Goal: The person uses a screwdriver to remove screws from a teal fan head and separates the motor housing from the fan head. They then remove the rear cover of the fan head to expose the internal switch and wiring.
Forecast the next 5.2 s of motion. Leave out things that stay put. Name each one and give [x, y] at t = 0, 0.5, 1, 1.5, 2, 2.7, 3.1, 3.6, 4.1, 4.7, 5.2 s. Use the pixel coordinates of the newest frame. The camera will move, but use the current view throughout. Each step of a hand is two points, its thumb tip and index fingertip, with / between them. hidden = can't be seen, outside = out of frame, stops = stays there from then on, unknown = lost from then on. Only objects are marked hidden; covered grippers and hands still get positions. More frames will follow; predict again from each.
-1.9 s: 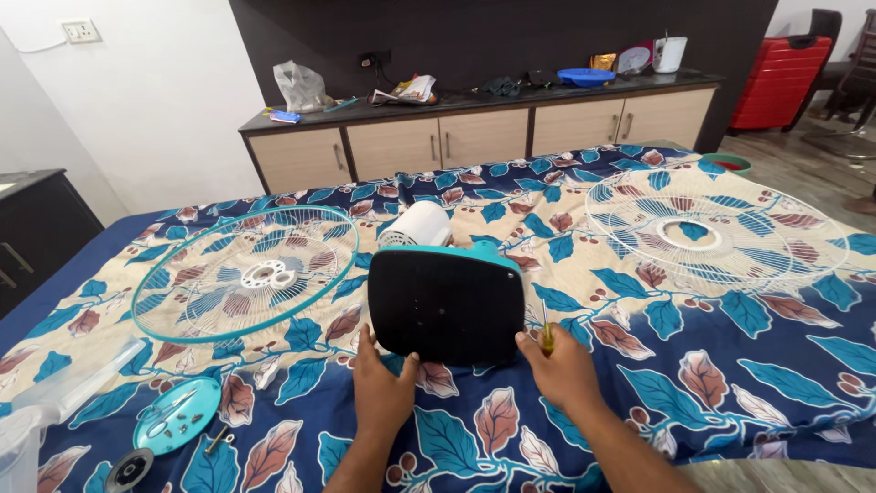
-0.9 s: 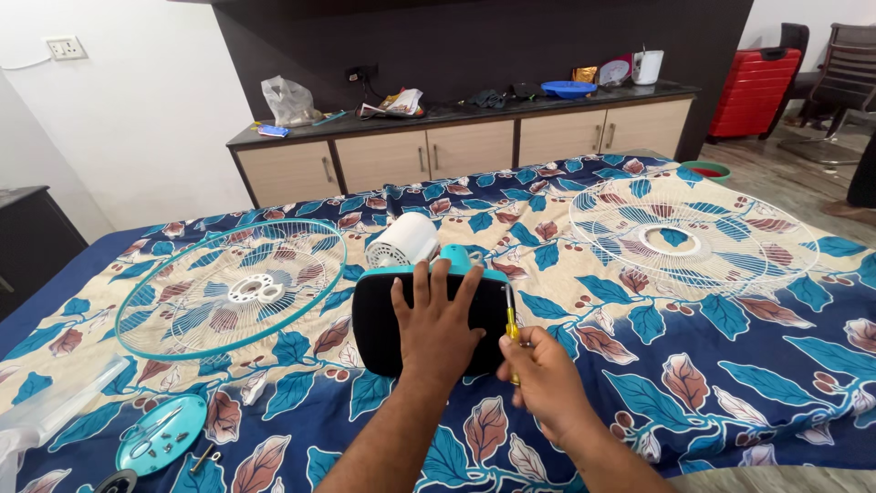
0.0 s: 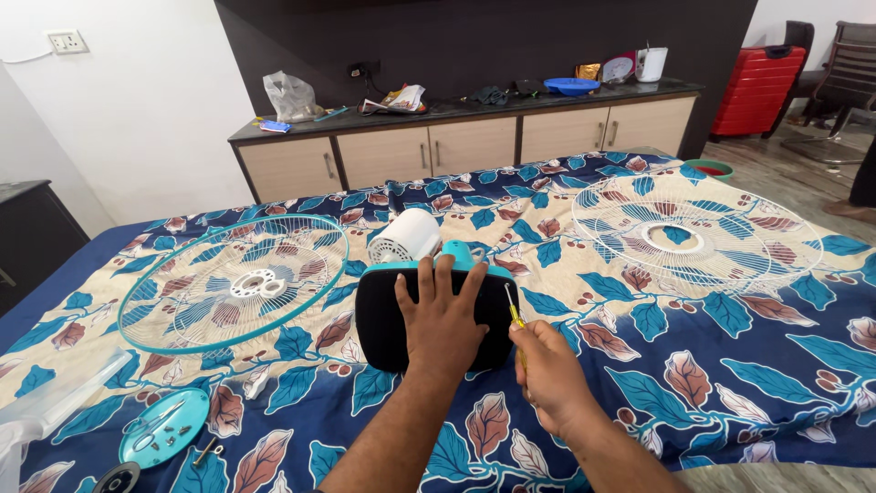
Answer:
yellow-handled screwdriver: [516, 319] [515, 317] [518, 317] [523, 328] [519, 328] [520, 301] [530, 309] [526, 334] [519, 325] [518, 324] [501, 313]
teal fan body with white motor: [433, 260] [431, 258] [432, 259] [431, 261] [427, 262] [425, 259] [425, 261] [423, 258] stops
left hand: [485, 330]/[482, 264] [486, 329]/[482, 263] [485, 329]/[482, 264] [482, 323]/[482, 265] [474, 309]/[482, 264] [478, 304]/[480, 261] [472, 309]/[480, 262] [481, 313]/[482, 262] [476, 305]/[482, 263] [458, 308]/[469, 258] [514, 354]/[517, 337]
right hand: [516, 328]/[514, 344] [517, 327]/[515, 343] [515, 326]/[515, 344] [527, 310]/[509, 328] [524, 305]/[507, 321] [510, 304]/[504, 327] [528, 318]/[532, 306] [523, 314]/[509, 322] [521, 307]/[503, 308] [510, 304]/[515, 308] [509, 293]/[504, 309]

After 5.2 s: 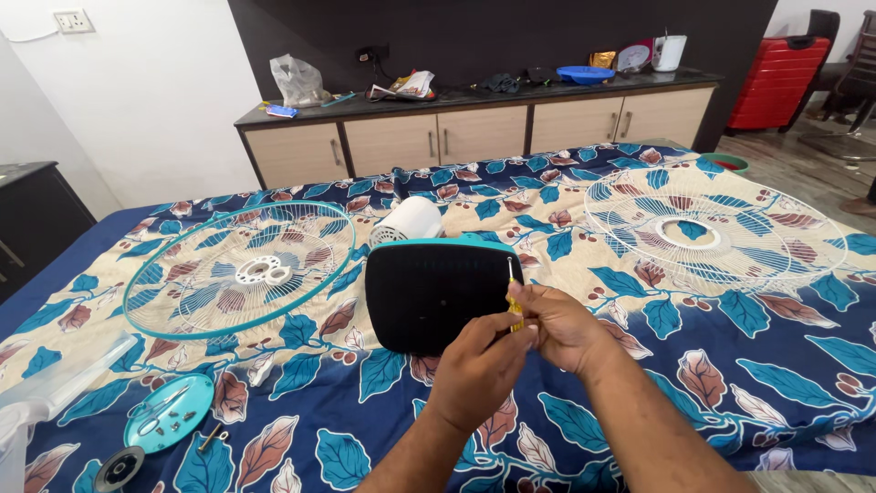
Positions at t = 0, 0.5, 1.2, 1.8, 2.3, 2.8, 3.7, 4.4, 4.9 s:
yellow-handled screwdriver: [515, 304] [511, 294] [509, 292] [517, 293] [517, 282] [513, 307] [516, 316] [513, 316] [355, 321]
left hand: [528, 345]/[532, 328] [519, 335]/[512, 315] [511, 300]/[495, 306] [521, 301]/[533, 324] [513, 292]/[523, 314] [509, 292]/[517, 314] [516, 288]/[534, 307] [501, 293]/[526, 302] [374, 314]/[365, 315]
right hand: [523, 284]/[516, 300] [515, 294]/[512, 244] [515, 298]/[516, 251] [519, 298]/[516, 252] [516, 296]/[515, 250] [514, 295]/[515, 251] [517, 298]/[514, 254] [514, 301]/[514, 251] [504, 278]/[522, 260]

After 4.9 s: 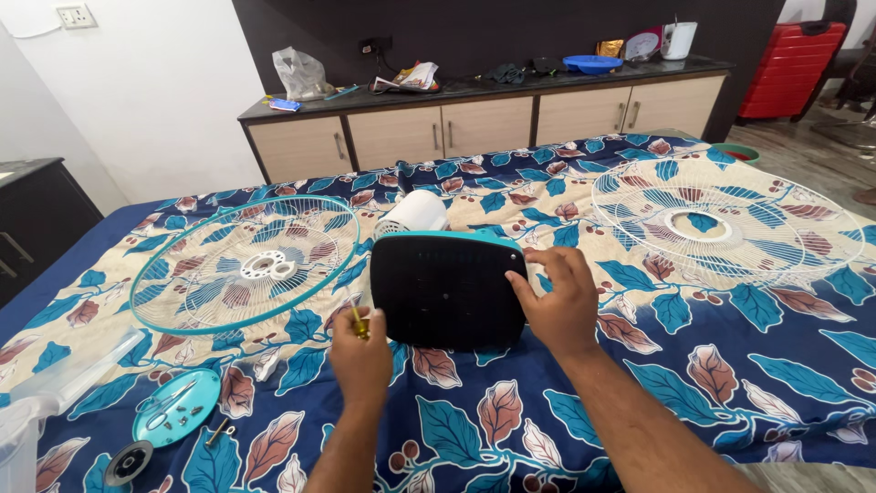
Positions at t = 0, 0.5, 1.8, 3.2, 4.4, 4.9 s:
yellow-handled screwdriver: [357, 319] [368, 338] [369, 336] [368, 336] [361, 367] [218, 396]
left hand: [376, 312]/[366, 313] [388, 342]/[370, 315] [394, 343]/[379, 318] [393, 343]/[375, 319] [373, 360]/[366, 355] [216, 400]/[209, 403]
right hand: [508, 275]/[526, 257] [517, 260]/[525, 257] [523, 260]/[521, 254] [469, 329]/[477, 325] [458, 366]/[462, 366] [459, 367]/[461, 368]

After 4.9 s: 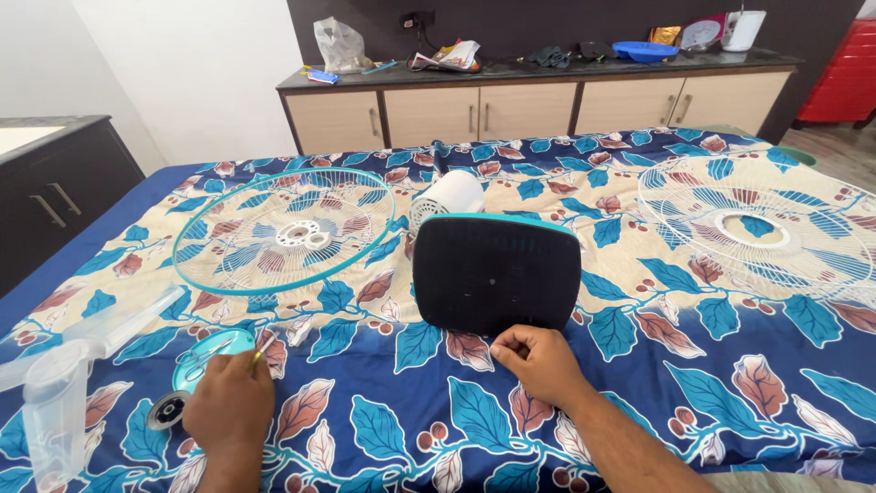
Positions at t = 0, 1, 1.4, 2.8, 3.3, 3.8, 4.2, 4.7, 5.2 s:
yellow-handled screwdriver: [259, 355] [396, 314] [398, 313] [386, 317] [385, 314] [392, 312] [394, 312] [398, 302] [491, 346]
teal fan body with white motor: [476, 218] [481, 218] [484, 223] [489, 260] stops
black base cover plate: [495, 277] [493, 277] [494, 283] [521, 268] [664, 272] [629, 265] [617, 273] [624, 251] [624, 251]
left hand: [257, 359]/[251, 360] [413, 306]/[416, 290] [418, 310]/[418, 312] [400, 304]/[405, 298] [400, 303]/[406, 301] [411, 305]/[415, 307] [410, 306]/[415, 306] [406, 312]/[413, 322] [490, 330]/[492, 333]
right hand: [495, 351]/[497, 352] [550, 307]/[572, 299] [531, 314]/[568, 295] [589, 296]/[575, 282] [641, 298]/[610, 294] [606, 299]/[590, 307] [635, 301]/[614, 303] [609, 291]/[604, 294] [492, 367]/[506, 360]

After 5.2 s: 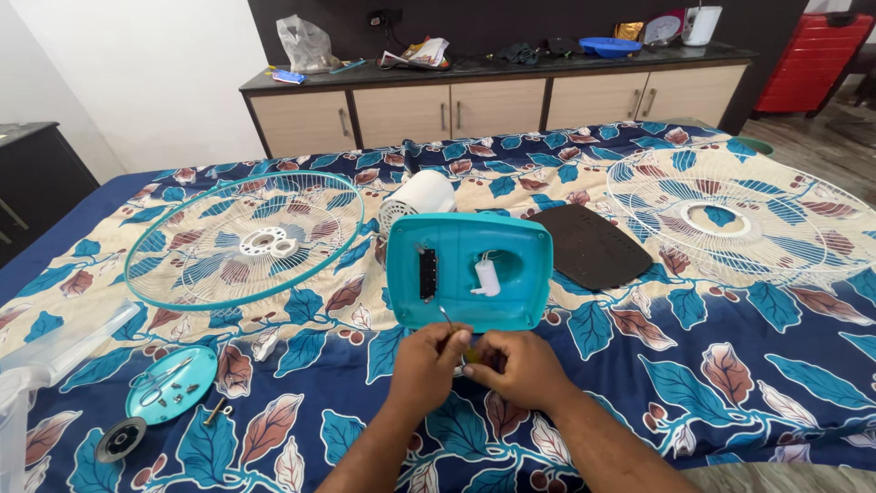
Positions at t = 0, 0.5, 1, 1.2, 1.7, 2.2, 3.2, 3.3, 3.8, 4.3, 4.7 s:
yellow-handled screwdriver: [465, 349] [495, 324] [455, 358] [453, 360] [456, 368] [456, 362] [459, 360] [462, 358] [461, 340] [458, 346] [457, 338]
teal fan body with white motor: [461, 262] [462, 264] [475, 266] stops
left hand: [463, 334]/[466, 336] [417, 326]/[379, 297] [427, 323]/[405, 305] [430, 323]/[411, 314] [428, 321]/[410, 319] [429, 321]/[412, 319] [429, 323]/[411, 319] [429, 326]/[412, 320] [428, 330]/[411, 320] [428, 329]/[412, 321] [434, 332]/[416, 325]
right hand: [467, 371]/[481, 363] [492, 333]/[489, 321] [456, 347]/[441, 352] [453, 353]/[438, 359] [458, 363]/[439, 351] [459, 360]/[444, 350] [460, 354]/[446, 352] [462, 350]/[449, 350] [457, 351]/[458, 350] [448, 356]/[451, 353] [452, 341]/[446, 363]

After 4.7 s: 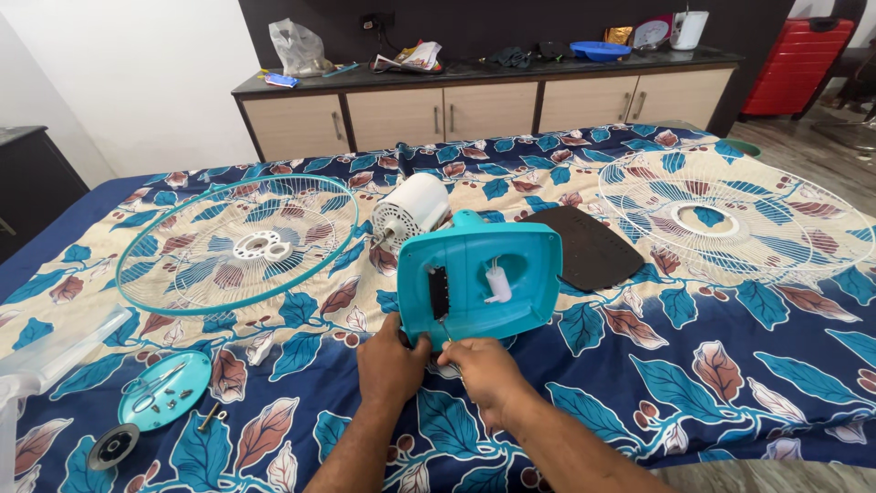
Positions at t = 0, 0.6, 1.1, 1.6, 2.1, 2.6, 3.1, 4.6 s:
yellow-handled screwdriver: [450, 340] [452, 340] [457, 360] stops
left hand: [427, 334]/[409, 326] [427, 330]/[410, 322] [454, 365]/[405, 293] [464, 417]/[399, 295] [464, 402]/[397, 297] [417, 329]/[403, 298] [466, 403]/[387, 292] [417, 329]/[403, 300]
right hand: [445, 342]/[440, 364] [444, 352]/[459, 363] [441, 336]/[447, 362] [442, 331]/[451, 357] [463, 349]/[442, 349] [460, 348]/[446, 349] [450, 347]/[448, 349] [447, 353]/[446, 361]

